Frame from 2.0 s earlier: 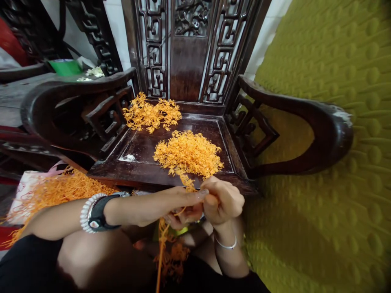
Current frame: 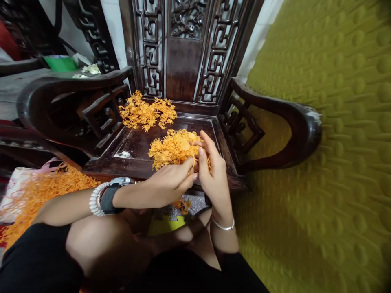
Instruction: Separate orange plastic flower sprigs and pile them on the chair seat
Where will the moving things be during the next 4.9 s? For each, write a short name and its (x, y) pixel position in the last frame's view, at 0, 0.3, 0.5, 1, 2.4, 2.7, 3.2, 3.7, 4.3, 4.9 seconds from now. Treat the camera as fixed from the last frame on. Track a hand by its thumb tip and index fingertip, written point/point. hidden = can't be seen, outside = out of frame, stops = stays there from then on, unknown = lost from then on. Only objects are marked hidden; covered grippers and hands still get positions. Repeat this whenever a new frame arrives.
orange plastic flower sprig bunch: (186, 175) (195, 194) (192, 220) (179, 202) hidden (144, 168) (137, 152) (191, 179) (192, 172) (196, 199)
handful of orange plastic florets: (225, 172) (224, 166) (232, 171) (250, 181) (233, 192) hidden hidden hidden hidden hidden
left hand: (196, 174)/(192, 178) (205, 177)/(193, 188) (209, 235)/(194, 243) (183, 201)/(170, 213) unknown
right hand: (200, 150)/(197, 133) (221, 151)/(213, 165) unknown

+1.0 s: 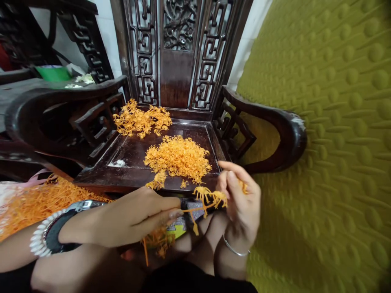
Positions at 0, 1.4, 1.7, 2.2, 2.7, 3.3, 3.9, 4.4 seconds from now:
orange plastic flower sprig bunch: (174, 212) hidden (138, 179) (131, 163) (186, 187) (188, 179) (192, 208) (184, 200)
handful of orange plastic florets: (243, 187) (228, 198) hidden hidden hidden hidden hidden hidden
right hand: (230, 171)/(220, 165) (230, 182)/(232, 201) (189, 139)/(190, 147) (200, 149)/(191, 139) (201, 178)/(193, 168) (244, 183)/(209, 159) (242, 160)/(216, 176) (232, 172)/(207, 168)

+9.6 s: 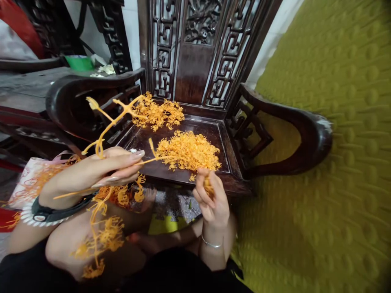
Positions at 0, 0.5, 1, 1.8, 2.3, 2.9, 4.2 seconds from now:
orange plastic flower sprig bunch: (110, 171) (122, 176) (129, 165) (140, 147) (164, 148) (183, 153) (166, 176)
handful of orange plastic florets: (208, 186) (202, 181) (242, 175) (204, 154) hidden hidden hidden
left hand: (144, 156)/(116, 180) (154, 158)/(124, 180) unknown
right hand: (210, 171)/(197, 176) (197, 175)/(191, 184) (255, 171)/(233, 178) (202, 149)/(197, 147) (204, 164)/(187, 149) (226, 152)/(219, 169) (295, 193)/(289, 193)

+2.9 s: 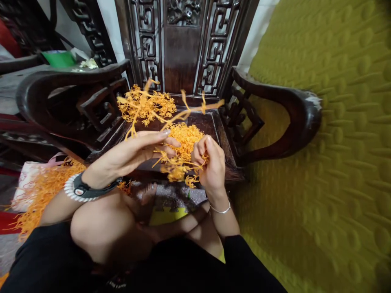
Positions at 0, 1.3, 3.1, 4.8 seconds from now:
orange plastic flower sprig bunch: (162, 142) (147, 168) (121, 163) (77, 163)
handful of orange plastic florets: hidden hidden (222, 207) (250, 231)
left hand: (169, 134)/(170, 148) (167, 175)/(139, 191) (157, 164)/(163, 184) (130, 153)/(127, 173)
right hand: (207, 138)/(203, 156) (280, 175)/(275, 174) (221, 185)/(212, 171) (238, 227)/(223, 233)

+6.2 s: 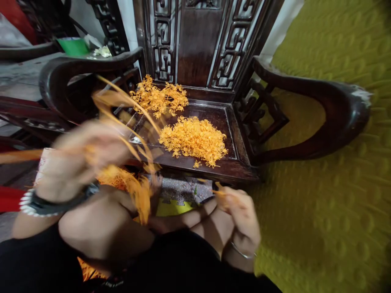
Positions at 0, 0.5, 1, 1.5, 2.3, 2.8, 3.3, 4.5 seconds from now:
orange plastic flower sprig bunch: hidden hidden (14, 143) (147, 180) outside (24, 111) (163, 172) hidden
handful of orange plastic florets: (222, 196) (183, 171) (166, 165) (172, 189) (206, 178) (174, 178) (185, 186) (205, 188)
right hand: (222, 193)/(224, 211) (180, 168)/(182, 178) (162, 165)/(167, 173) (157, 193)/(163, 196) (212, 168)/(207, 172) (172, 172)/(169, 181) (174, 187)/(172, 175) (197, 172)/(196, 186)

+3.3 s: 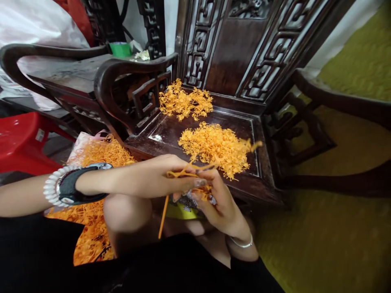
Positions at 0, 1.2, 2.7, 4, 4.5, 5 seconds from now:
orange plastic flower sprig bunch: (186, 175) hidden (173, 112) (196, 141) (212, 136) (192, 126)
handful of orange plastic florets: (206, 193) (224, 200) (254, 189) hidden hidden hidden
right hand: (194, 192)/(195, 180) (218, 182)/(213, 195) (258, 181)/(250, 178) (219, 171)/(221, 163) (228, 158)/(218, 154) outside/(388, 240)

